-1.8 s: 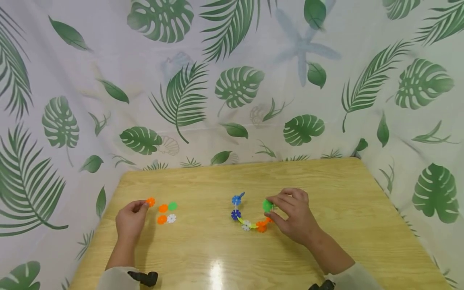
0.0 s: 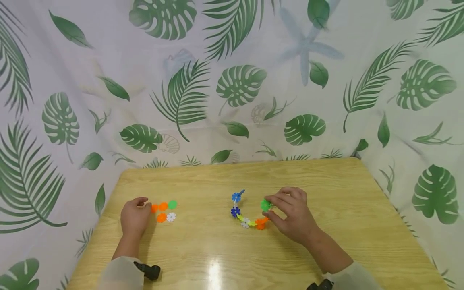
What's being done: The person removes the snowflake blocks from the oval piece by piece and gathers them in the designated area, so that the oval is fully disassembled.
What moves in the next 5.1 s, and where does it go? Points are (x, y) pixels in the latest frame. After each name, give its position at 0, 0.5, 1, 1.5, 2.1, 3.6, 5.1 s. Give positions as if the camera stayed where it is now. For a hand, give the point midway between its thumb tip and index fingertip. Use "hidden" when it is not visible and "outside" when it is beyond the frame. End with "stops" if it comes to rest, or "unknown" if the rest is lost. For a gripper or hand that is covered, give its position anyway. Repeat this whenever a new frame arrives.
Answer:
green snowflake block: (265, 205) (264, 205) (260, 207) (257, 207) (254, 206) (151, 215) (152, 220)
left hand: (165, 197) (218, 190) (252, 199) (259, 204) (255, 201) (161, 210) (161, 214)

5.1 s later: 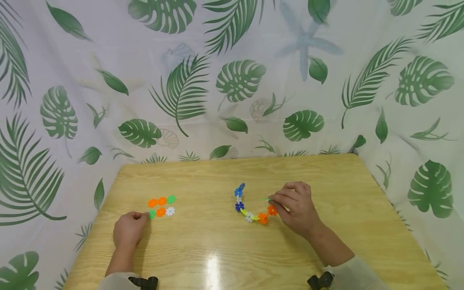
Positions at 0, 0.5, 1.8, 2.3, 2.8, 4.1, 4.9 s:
green snowflake block: (269, 200) (268, 201) (260, 201) (258, 201) (243, 191) (159, 208) (139, 213)
left hand: (160, 209) (217, 194) (262, 198) (259, 198) (246, 190) (169, 204) (151, 209)
right hand: (273, 197) (272, 197) (268, 199) (262, 199) (270, 197) stops

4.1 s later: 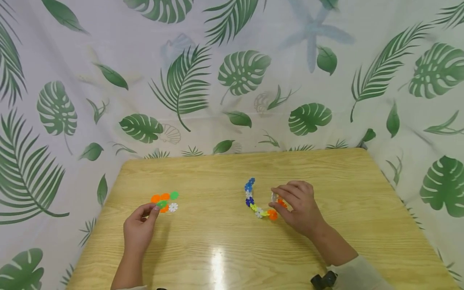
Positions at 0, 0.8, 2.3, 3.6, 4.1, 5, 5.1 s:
green snowflake block: (162, 205) (142, 210) (144, 211) stops
left hand: (172, 201) (154, 206) (153, 207) (155, 205) (160, 201) (170, 197) (172, 197)

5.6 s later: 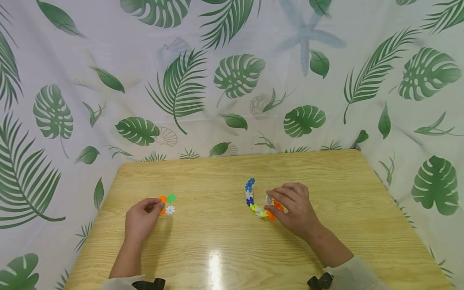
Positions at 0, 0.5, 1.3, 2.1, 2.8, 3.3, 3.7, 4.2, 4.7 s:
left hand: (176, 198) (183, 197) (194, 197) (203, 196) (209, 195) (214, 195) (218, 195) (224, 196) (229, 197)

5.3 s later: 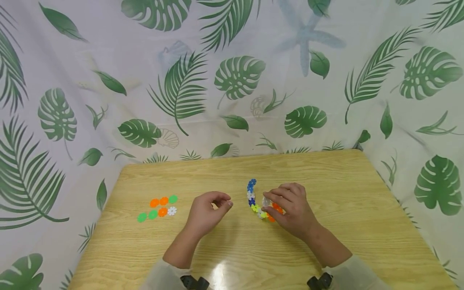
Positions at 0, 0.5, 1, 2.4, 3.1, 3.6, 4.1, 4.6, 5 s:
white snowflake block: (267, 201) (262, 203) (256, 205) (254, 205) (250, 203) (248, 204) (245, 207) (219, 193) (190, 192)
left hand: (239, 197) (251, 198) (260, 201) (259, 202) (256, 200) (254, 201) (251, 202) (229, 191) (200, 187)

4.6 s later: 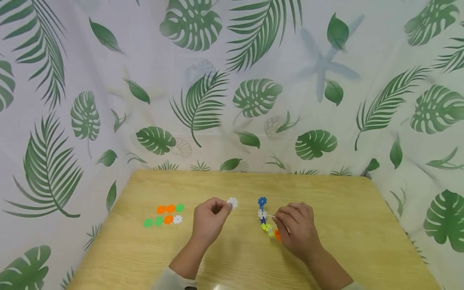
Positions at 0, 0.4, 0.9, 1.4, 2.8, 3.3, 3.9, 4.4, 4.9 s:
white snowflake block: (232, 203) (201, 200) (167, 202) (155, 207) (153, 211) stops
left hand: (239, 203) (210, 197) (176, 198) (164, 203) (163, 206) (185, 194) (234, 206) (268, 216) (269, 217)

